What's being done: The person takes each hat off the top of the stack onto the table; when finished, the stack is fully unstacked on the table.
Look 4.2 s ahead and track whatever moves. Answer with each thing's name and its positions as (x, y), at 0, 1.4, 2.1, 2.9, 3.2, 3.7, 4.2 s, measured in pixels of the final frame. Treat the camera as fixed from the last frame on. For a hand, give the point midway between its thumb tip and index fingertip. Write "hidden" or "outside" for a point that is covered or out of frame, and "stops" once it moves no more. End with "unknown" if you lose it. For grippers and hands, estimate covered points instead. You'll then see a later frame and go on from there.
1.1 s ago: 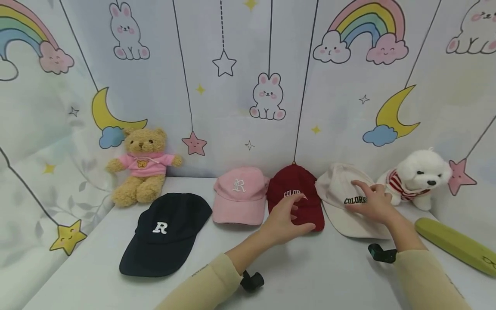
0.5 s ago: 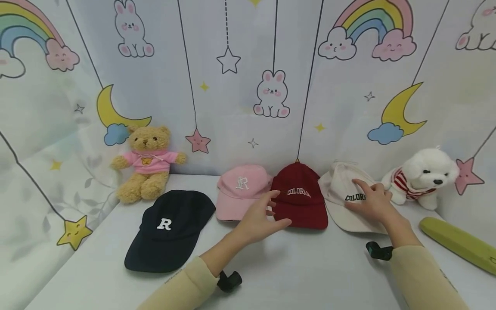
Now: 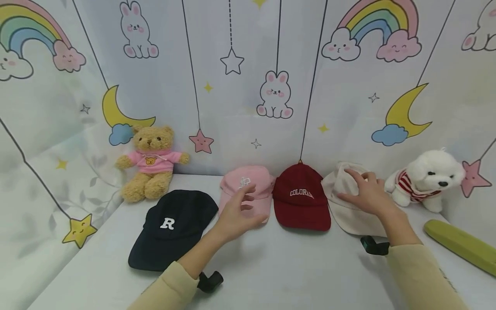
left hand: (263, 201) (187, 203) (147, 208) (145, 221) (145, 223) stops
right hand: (345, 183) (251, 170) (203, 180) (189, 199) (189, 204) (190, 209) (186, 203)

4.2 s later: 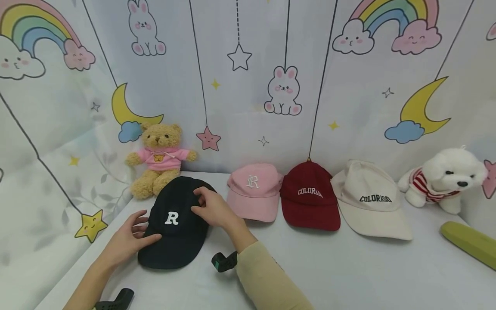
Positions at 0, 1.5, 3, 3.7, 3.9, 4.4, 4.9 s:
black baseball cap with white R: (176, 222) (176, 214) (197, 189) (199, 193) (200, 193) (201, 190) (203, 189)
left hand: (154, 223) (155, 217) (178, 190) (182, 194) (183, 194) stops
right hand: (193, 201) (190, 193) (210, 172) (212, 183) (213, 182) (218, 169) (227, 159)

